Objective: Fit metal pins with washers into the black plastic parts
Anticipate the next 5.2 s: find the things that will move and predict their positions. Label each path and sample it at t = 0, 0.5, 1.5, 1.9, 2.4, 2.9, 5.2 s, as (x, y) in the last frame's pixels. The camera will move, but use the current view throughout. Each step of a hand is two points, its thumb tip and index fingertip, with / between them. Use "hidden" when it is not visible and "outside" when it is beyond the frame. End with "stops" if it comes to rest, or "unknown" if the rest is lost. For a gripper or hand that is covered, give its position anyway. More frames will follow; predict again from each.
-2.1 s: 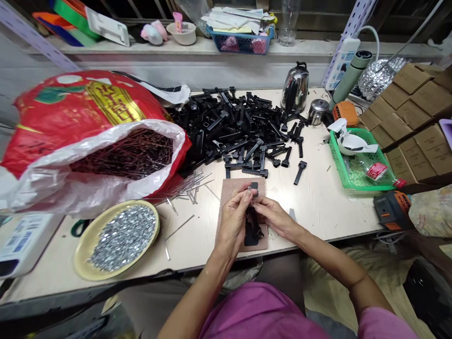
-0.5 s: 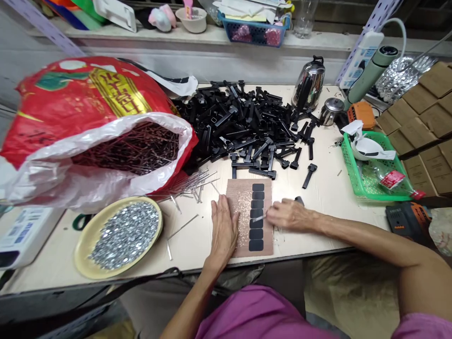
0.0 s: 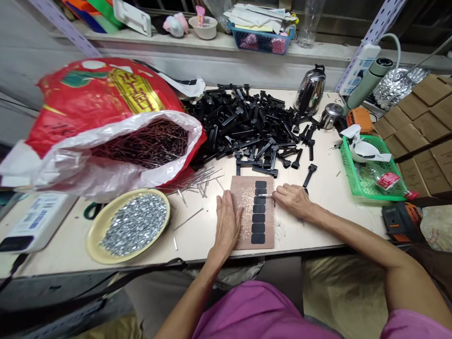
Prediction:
bunch of black plastic parts: hidden hidden (208, 161) (213, 173) (215, 172) (221, 165) (216, 196)
left hand: (238, 208)/(228, 191) (193, 215)/(197, 209) (215, 160)/(218, 169) (221, 156)/(228, 167) (226, 159)/(223, 169) (231, 166)/(228, 157) (233, 198)/(225, 192)
right hand: (273, 197)/(275, 206) (238, 249)/(233, 260) (220, 173)/(222, 175) (237, 159)/(228, 153) (258, 150)/(255, 151) (242, 148)/(238, 145) (236, 161)/(235, 164)

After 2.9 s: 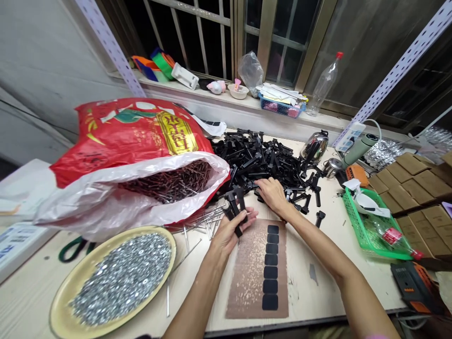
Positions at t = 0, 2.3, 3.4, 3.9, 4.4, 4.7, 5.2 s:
bunch of black plastic parts: (236, 208) (233, 246) (203, 261) (170, 282) (160, 269) (122, 263) (169, 273)
left hand: (246, 210)/(243, 200) (252, 250)/(243, 241) (219, 263)/(209, 250) (194, 283)/(183, 269) (183, 273)/(172, 258) (159, 266)/(149, 262) (189, 281)/(183, 264)
right hand: (256, 191)/(251, 187) (251, 204)/(249, 207) (224, 252)/(210, 261) (225, 228)/(219, 232) (186, 234)/(191, 234) (198, 229)/(197, 234) (161, 243)/(168, 201)

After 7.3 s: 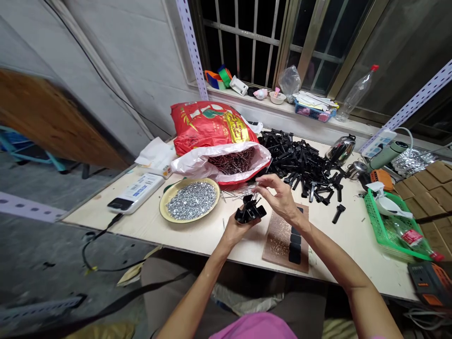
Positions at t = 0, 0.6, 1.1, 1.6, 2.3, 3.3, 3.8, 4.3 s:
bunch of black plastic parts: (249, 210) (246, 205) (239, 200) (247, 199) (242, 198) (258, 208) (269, 203) (268, 203)
thin metal pin: hidden (262, 187) (268, 174) (255, 186) hidden hidden hidden hidden
left hand: (259, 219)/(256, 205) (258, 217)/(250, 206) (252, 207)/(246, 209) (258, 209)/(252, 208) (255, 204)/(249, 211) (267, 214)/(261, 213) (283, 217)/(273, 215) (273, 208)/(268, 210)
right hand: (255, 188)/(255, 184) (268, 184)/(267, 187) (278, 174)/(275, 175) (260, 188)/(254, 191) (266, 191)/(263, 192) (258, 199)/(258, 204) (268, 208)/(261, 207) (268, 196)/(263, 194)

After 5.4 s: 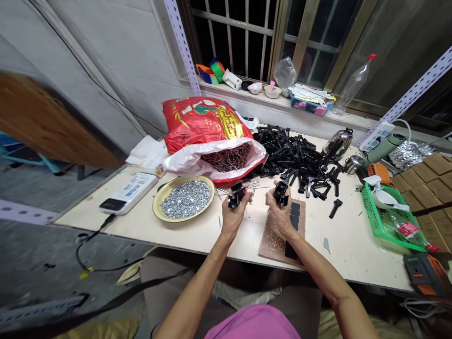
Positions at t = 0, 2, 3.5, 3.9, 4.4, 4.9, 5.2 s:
bunch of black plastic parts: (237, 196) (251, 203) hidden hidden hidden (249, 199) (249, 199)
metal pin with washers: hidden hidden (221, 186) (223, 196) (229, 195) (238, 199) (244, 199)
left hand: (252, 191)/(249, 190) (243, 201)/(243, 201) (202, 198)/(203, 201) (218, 194)/(214, 196) (223, 194)/(222, 195) (233, 193)/(231, 196) (237, 194)/(239, 196)
right hand: (267, 193)/(272, 188) (252, 213)/(248, 213) (229, 190)/(222, 191) (232, 201)/(224, 200) (240, 198)/(236, 200) (245, 201)/(246, 200) (249, 201)/(253, 200)

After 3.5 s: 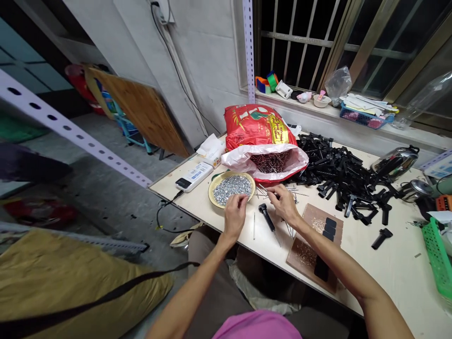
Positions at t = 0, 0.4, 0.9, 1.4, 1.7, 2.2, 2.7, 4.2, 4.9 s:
metal pin with washers: (263, 188) (265, 198) (271, 198) (278, 204) (283, 205) (284, 210) (286, 209) (289, 216) (288, 218)
left hand: (246, 196)/(246, 198) (262, 195)/(257, 196) (267, 196)/(265, 197) (275, 197)/(272, 200) (279, 199)/(278, 201) (282, 204)/(279, 205) (284, 205)/(280, 206) (291, 213)/(284, 217) (289, 211)/(281, 223)
right hand: (269, 193)/(262, 192) (272, 204)/(264, 201) (280, 203)/(274, 204) (284, 207)/(283, 207) (288, 208)/(290, 208) (288, 211)/(288, 213) (290, 211)/(289, 214) (292, 216)/(292, 219) (290, 219)/(290, 220)

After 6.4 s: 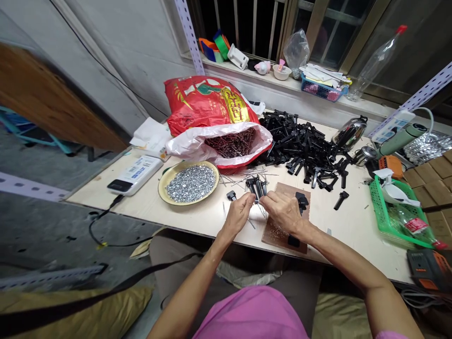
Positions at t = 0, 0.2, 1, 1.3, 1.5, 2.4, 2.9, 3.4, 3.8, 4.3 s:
metal pin with washers: (257, 202) (260, 201) (261, 204) (257, 205) (255, 206) (239, 188) (246, 188) (268, 195) (274, 197) (303, 202)
left hand: (256, 193)/(247, 208) (250, 199)/(245, 209) (219, 209)/(221, 212) (200, 182)/(202, 180) (202, 178)/(203, 180) (236, 186)/(237, 187) (241, 185)/(244, 188) (247, 207)/(248, 209) (288, 254)/(292, 246) (297, 251)/(294, 251)
right hand: (260, 200)/(263, 205) (263, 201)/(266, 206) (264, 202)/(265, 206) (260, 204)/(261, 208) (259, 205)/(260, 209) (244, 191)/(238, 190) (249, 192)/(244, 191) (270, 195)/(267, 194) (276, 197)/(272, 195) (305, 204)/(299, 201)

